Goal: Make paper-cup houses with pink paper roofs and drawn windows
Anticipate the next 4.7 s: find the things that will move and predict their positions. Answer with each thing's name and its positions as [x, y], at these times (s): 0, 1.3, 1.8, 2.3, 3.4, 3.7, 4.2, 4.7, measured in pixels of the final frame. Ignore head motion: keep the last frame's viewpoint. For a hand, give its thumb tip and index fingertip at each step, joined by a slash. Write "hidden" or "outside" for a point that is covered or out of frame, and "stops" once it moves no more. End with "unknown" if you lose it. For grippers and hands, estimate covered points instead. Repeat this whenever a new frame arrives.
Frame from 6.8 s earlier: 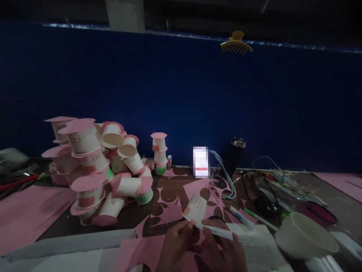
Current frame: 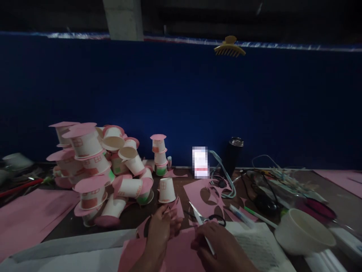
white paper cup with drawn windows: [167, 190] [167, 190] [167, 190] [166, 197] [166, 248] [166, 249] [166, 249] [166, 253]
white marker with red tip: [205, 235] [216, 214] [216, 214] [199, 227] [203, 225] [203, 224] [213, 213] [214, 212]
left hand: [177, 210]/[170, 204] [158, 199]/[160, 194] unknown
right hand: [206, 246]/[199, 244] [209, 219]/[208, 207] [209, 221]/[207, 208] [195, 240]/[190, 236] [198, 234]/[193, 228] [198, 233]/[194, 225] [207, 219]/[204, 209] [208, 219]/[207, 206]

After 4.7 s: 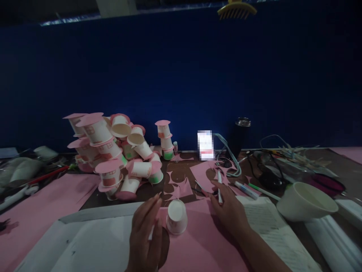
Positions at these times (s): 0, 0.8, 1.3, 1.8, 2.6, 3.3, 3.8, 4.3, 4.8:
white marker with red tip: [219, 187] [216, 190] [208, 232] [196, 241] [198, 236] [203, 215] [201, 206] [196, 200] [194, 195]
left hand: [158, 220]/[161, 200] [173, 226]/[179, 213] [170, 226]/[179, 214] [166, 228]/[179, 213] [165, 226]/[179, 214] [168, 228]/[179, 213] [176, 225]/[179, 213] stops
right hand: [213, 193]/[212, 183] [210, 198]/[209, 183] [200, 235]/[197, 234] [186, 243]/[186, 247] [189, 237]/[188, 245] [201, 214]/[199, 217] [198, 205]/[199, 212] [193, 197]/[198, 206] [192, 192]/[198, 201]

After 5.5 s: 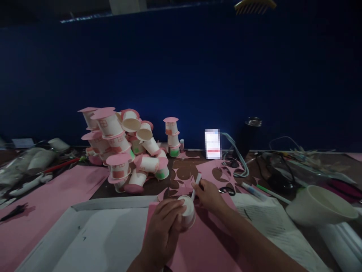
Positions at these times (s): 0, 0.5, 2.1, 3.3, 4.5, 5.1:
white paper cup with drawn windows: [187, 211] [186, 211] [186, 212] [186, 212] [185, 212] [176, 175]
white marker with red tip: [196, 187] [193, 184] [169, 189] [161, 196] [227, 194] [227, 188]
left hand: [179, 219]/[187, 209] [176, 222]/[186, 208] [171, 218]/[185, 208] [173, 217]/[186, 207] [183, 221]/[186, 210] [172, 180]/[175, 176]
right hand: [194, 183]/[199, 192] [191, 181]/[193, 188] [168, 200]/[172, 204] [155, 185]/[155, 185] [222, 191]/[218, 184] [223, 188]/[219, 180]

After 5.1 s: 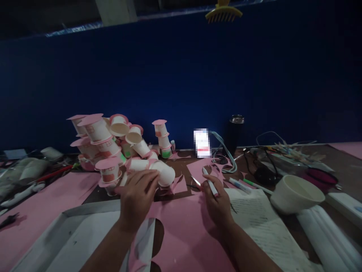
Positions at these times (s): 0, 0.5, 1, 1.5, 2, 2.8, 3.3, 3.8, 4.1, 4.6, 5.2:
white paper cup with drawn windows: [163, 175] [172, 163] [169, 162] stops
white marker with red tip: [210, 184] [210, 183] [215, 180] [221, 178] [208, 183] [206, 184] [202, 186] [200, 180] [189, 172] stops
black-handled scissors: [197, 186] [197, 186] [197, 186] [197, 186] [197, 186] [197, 186] [197, 186] [197, 186] [197, 186] [197, 186] [213, 175]
small red marker cap: hidden hidden [202, 188] [190, 186] [188, 188] [189, 188] [188, 189] [187, 185] [179, 182] stops
left hand: [157, 179]/[159, 174] [173, 161]/[174, 158] [198, 183]/[199, 186] [192, 186]/[194, 187] [189, 191]/[190, 189] [189, 192]/[190, 192] [186, 192]/[187, 190] [186, 189]/[187, 184] [181, 185]/[181, 180] stops

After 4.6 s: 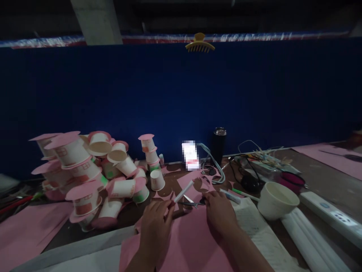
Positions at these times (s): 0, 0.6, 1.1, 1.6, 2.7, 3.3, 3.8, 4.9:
white marker with red tip: [183, 193] [182, 191] [198, 180] hidden hidden hidden hidden [215, 189]
black-handled scissors: [196, 202] [202, 195] [225, 178] [197, 187] [212, 190] [226, 191] [263, 178] [189, 208]
pink paper sheet with curved cutouts: [188, 241] [188, 241] [188, 241] [188, 241] [188, 241] [188, 253] [184, 224] [164, 196]
left hand: [172, 207]/[173, 203] [172, 206]/[172, 202] [193, 190]/[192, 190] [196, 187]/[197, 190] unknown
right hand: [209, 200]/[202, 195] [213, 192]/[210, 191] [230, 183]/[229, 179] [208, 191]/[204, 188] [205, 198]/[209, 183] [212, 199]/[219, 182] [243, 184]/[244, 167] [186, 218]/[184, 214]

